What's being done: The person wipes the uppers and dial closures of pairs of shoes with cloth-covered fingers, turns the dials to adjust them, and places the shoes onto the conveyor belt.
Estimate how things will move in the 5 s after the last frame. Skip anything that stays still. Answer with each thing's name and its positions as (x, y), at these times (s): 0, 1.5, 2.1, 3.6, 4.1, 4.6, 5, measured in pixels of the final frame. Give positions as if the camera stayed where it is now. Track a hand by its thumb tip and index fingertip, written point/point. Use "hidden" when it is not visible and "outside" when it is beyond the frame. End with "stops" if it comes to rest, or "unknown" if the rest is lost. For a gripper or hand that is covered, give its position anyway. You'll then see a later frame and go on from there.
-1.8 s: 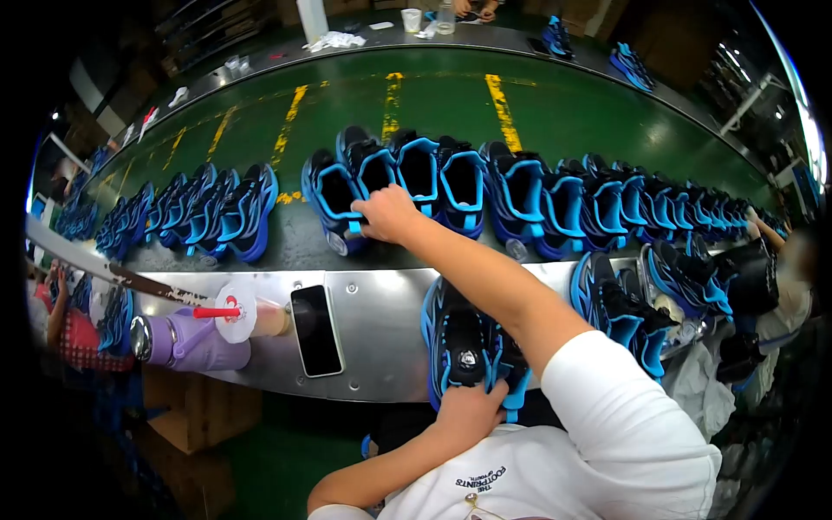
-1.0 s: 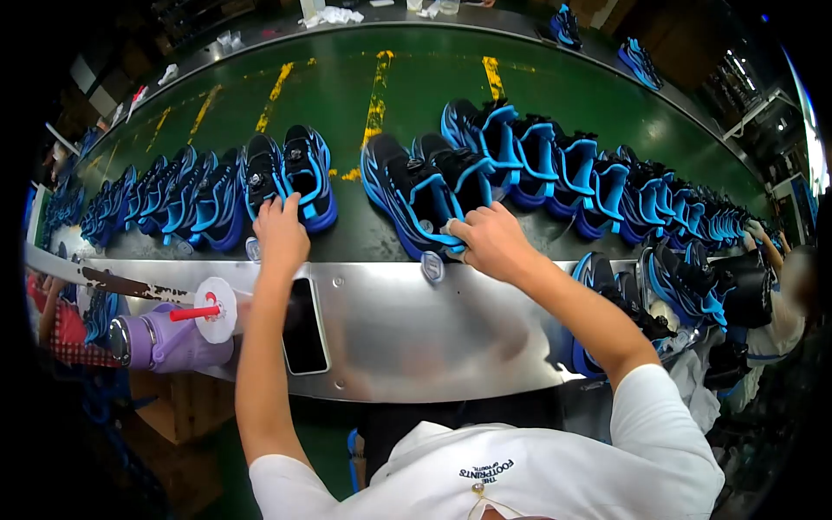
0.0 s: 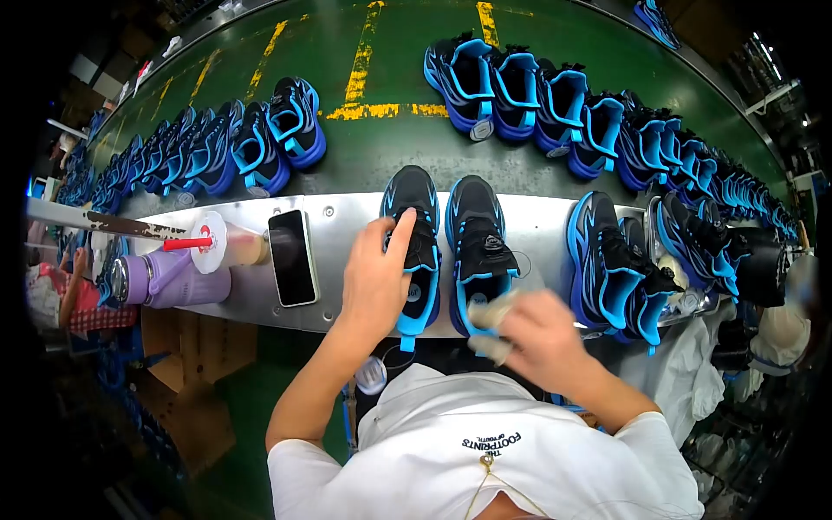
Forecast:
black and blue sneaker: (411, 253) (429, 249) (451, 253) (482, 246) (482, 246) (485, 257) (492, 255)
black and blue sneaker: (480, 253) (491, 271) (515, 267) (539, 253) (565, 250) (585, 247) (585, 247)
left hand: (400, 266)/(409, 217) (461, 279)/(463, 264) (466, 267)/(471, 250) (534, 299)/(542, 303) (551, 312)/(553, 320) (494, 263)/(505, 236) (509, 281)/(509, 242)
right hand: (483, 349)/(479, 316) (513, 295)/(498, 270) (521, 293)/(511, 269) (526, 290)/(499, 259) (538, 264)/(523, 225) (443, 203)/(437, 170) (454, 205)/(443, 172)

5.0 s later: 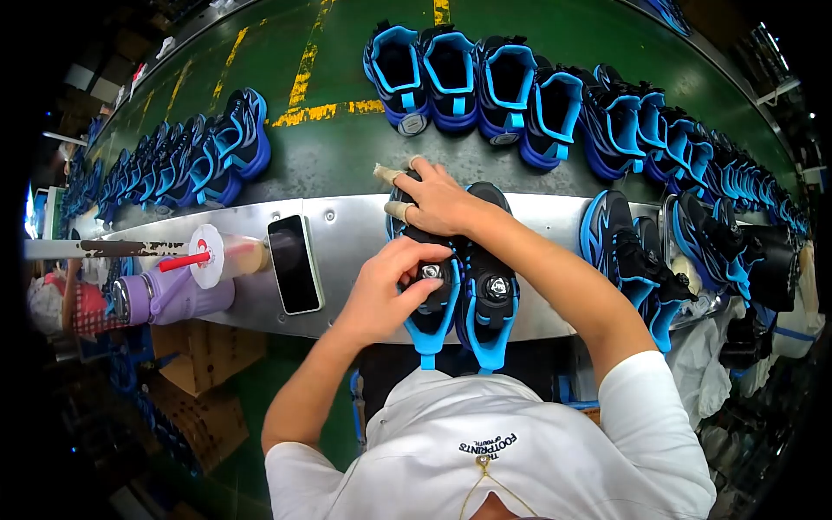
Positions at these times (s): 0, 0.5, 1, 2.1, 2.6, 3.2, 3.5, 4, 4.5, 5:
black and blue sneaker: (426, 266) (433, 268) (442, 267) (459, 265) (465, 261) (479, 261) (483, 260) (491, 260) (499, 248) (296, 129)
black and blue sneaker: (490, 276) (490, 276) (490, 276) (490, 276) (490, 276) (490, 276) (490, 276) (490, 276) (586, 266) (390, 153)
black and blue sneaker: (504, 88) (504, 88) (504, 88) (504, 88) (504, 88) (504, 88) (504, 88) (504, 88) (507, 83) (538, 87)
black and blue sneaker: (553, 114) (553, 114) (553, 114) (553, 114) (553, 114) (553, 114) (553, 114) (553, 114) (555, 105) (591, 104)
left hand: (437, 299)/(440, 253) (441, 278)/(441, 241) (452, 286)/(461, 247) (473, 280)/(478, 256) (501, 279)/(456, 281) (483, 279)/(473, 266) (488, 317)/(491, 320) (500, 313)/(504, 316) (584, 337)/(559, 330) (388, 123)/(364, 158)
right hand: (390, 209)/(381, 173) (401, 209)/(387, 173) (410, 209)/(396, 176) (432, 202)/(415, 178) (483, 298)/(471, 250) (512, 298)/(483, 251) (511, 287)/(499, 260) (519, 288)/(503, 260) (490, 134)/(510, 107) (563, 128)/(568, 108)

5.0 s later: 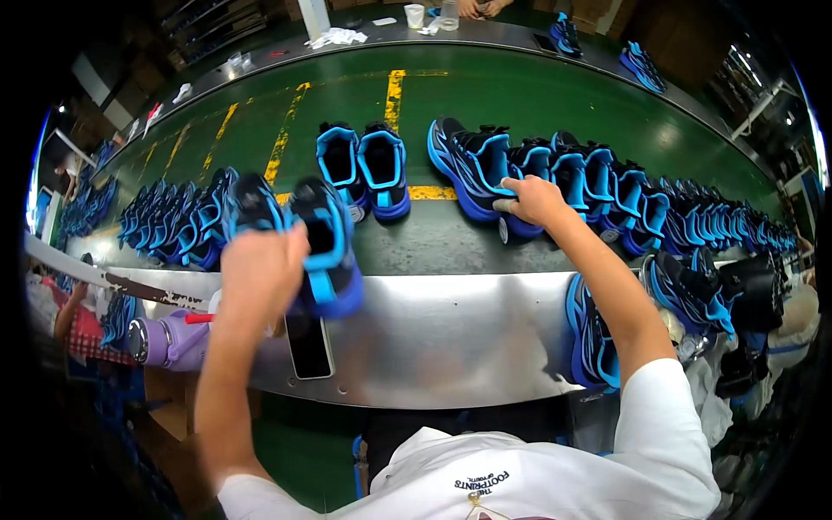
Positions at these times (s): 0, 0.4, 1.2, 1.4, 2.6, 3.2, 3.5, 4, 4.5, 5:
black and blue sneaker: (256, 221) (245, 203) stops
black and blue sneaker: (325, 247) (287, 184) stops
black and blue sneaker: (341, 166) (338, 166) (420, 356) (422, 353) (433, 359) (445, 358) (449, 357) (459, 360) (486, 356) (486, 356)
black and blue sneaker: (383, 169) (379, 164) (482, 351) (485, 348) (510, 365) (522, 364) (530, 362) (532, 359) (547, 356) (561, 350)
left hand: (301, 235)/(291, 259) (357, 190)/(347, 183) (420, 379)/(410, 343) (414, 370)/(428, 342) (454, 375)/(453, 356) (466, 377)/(464, 355) (471, 375)/(469, 348) (472, 371)/(474, 353) (539, 372)/(549, 372) (552, 373)/(561, 376)
right hand: (497, 208)/(504, 186) (378, 201)/(380, 171) (507, 361)/(499, 328) (496, 345)/(472, 323) (517, 379)/(502, 365) (527, 381)/(514, 364) (520, 363)/(495, 345) (522, 374)/(491, 351) (532, 371)/(504, 351) (542, 365)/(518, 344)

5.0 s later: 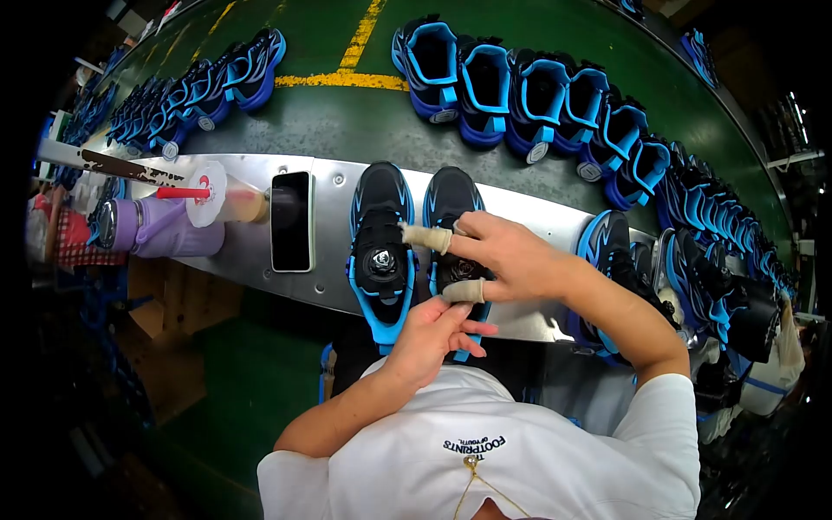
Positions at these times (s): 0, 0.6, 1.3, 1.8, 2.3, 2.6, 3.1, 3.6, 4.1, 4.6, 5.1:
black and blue sneaker: (382, 253) (382, 253) (382, 253) (382, 253) (431, 266) (435, 268) (441, 269) (450, 273) (454, 273) (469, 256) (320, 63)
black and blue sneaker: (456, 253) (479, 253) (501, 254) (519, 255) (547, 279) (547, 279) (547, 279) (547, 279) (547, 279) (546, 283) (393, 61)
black and blue sneaker: (429, 68) (429, 68) (429, 68) (429, 68) (429, 68) (429, 68) (429, 68) (429, 68) (429, 68) (423, 61) (503, 25)
black and blue sneaker: (484, 91) (484, 91) (484, 91) (484, 91) (484, 91) (484, 91) (484, 91) (484, 91) (484, 91) (478, 76) (605, 92)
left hand: (468, 298)/(482, 306) (478, 302)/(491, 312) (493, 305)/(506, 314) (504, 305)/(518, 311) (456, 286)/(467, 259) (455, 296)/(461, 254) (469, 287)/(469, 253) (469, 302)/(478, 260) (474, 300)/(478, 276) (519, 358)/(529, 332) (376, 78)/(386, 53)
right hand: (450, 279)/(414, 237) (476, 289)/(436, 259) (490, 297)/(455, 268) (493, 296)/(458, 263) (430, 203)/(424, 163) (405, 208)/(396, 168) (413, 209)/(401, 174) (423, 210)/(408, 175) (430, 212)/(415, 176) (418, 103)/(430, 73) (620, 48)/(608, 55)

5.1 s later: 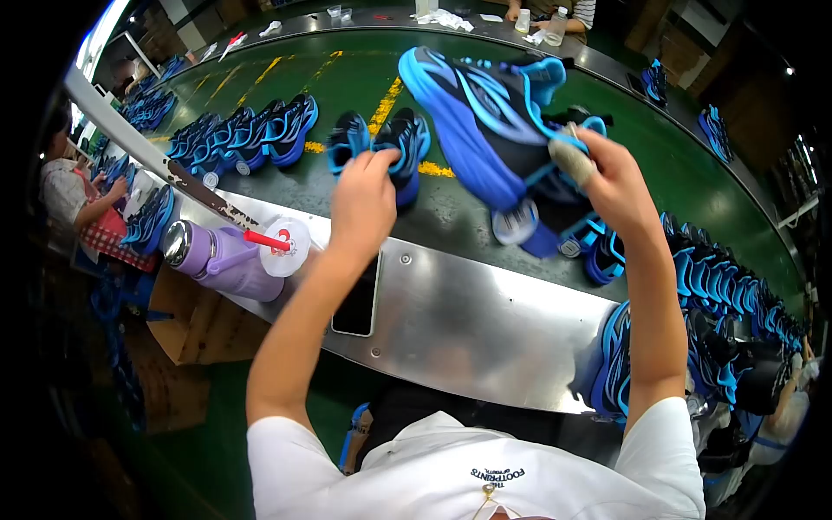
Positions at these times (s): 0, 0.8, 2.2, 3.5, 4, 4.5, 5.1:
black and blue sneaker: (481, 130) (458, 329) (474, 338) (478, 340) stops
black and blue sneaker: (562, 182) (517, 356) (547, 365) (565, 368) (569, 367) (582, 366) (587, 367)
left hand: (384, 172)/(392, 153) (451, 353)/(482, 330) (519, 359)/(520, 342) (530, 372)/(537, 337) (579, 422)/(577, 413) (583, 402)/(591, 405) (588, 405)/(594, 405)
right hand: (551, 150)/(551, 154) (535, 371)/(528, 346) (558, 394)/(550, 372) (576, 390)/(571, 369) (575, 392)/(572, 371) (581, 390)/(572, 363) (585, 395)/(570, 379)

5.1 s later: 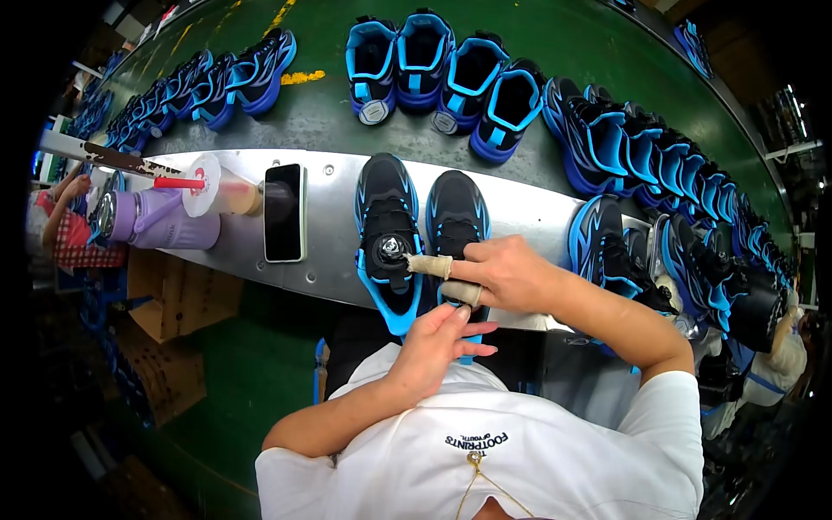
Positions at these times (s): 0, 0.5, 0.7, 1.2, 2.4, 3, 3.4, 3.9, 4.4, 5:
black and blue sneaker: (389, 240) (389, 240) (389, 240) (389, 240) (424, 251) (436, 256) (445, 260) (450, 258) (456, 261) (474, 266)
black and blue sneaker: (459, 255) (468, 260) (469, 266) (471, 266) (494, 271) (512, 278) stops
left hand: (466, 307)/(483, 308) (475, 328)/(486, 329) (497, 295)/(481, 273) (511, 283)/(480, 294) (464, 283)/(454, 252) (461, 271)/(458, 234) (467, 272)/(467, 240) (432, 311)/(450, 317) (457, 301)/(475, 298) (490, 267)/(461, 255)
right hand: (461, 293)/(422, 267) (509, 260)/(502, 198) (487, 317)/(491, 245) (497, 308)/(505, 251) (520, 290)/(511, 248) (402, 187)/(401, 153) (409, 194)/(403, 156) (482, 270)/(449, 236) (473, 291)/(459, 265) (484, 295)/(473, 243)

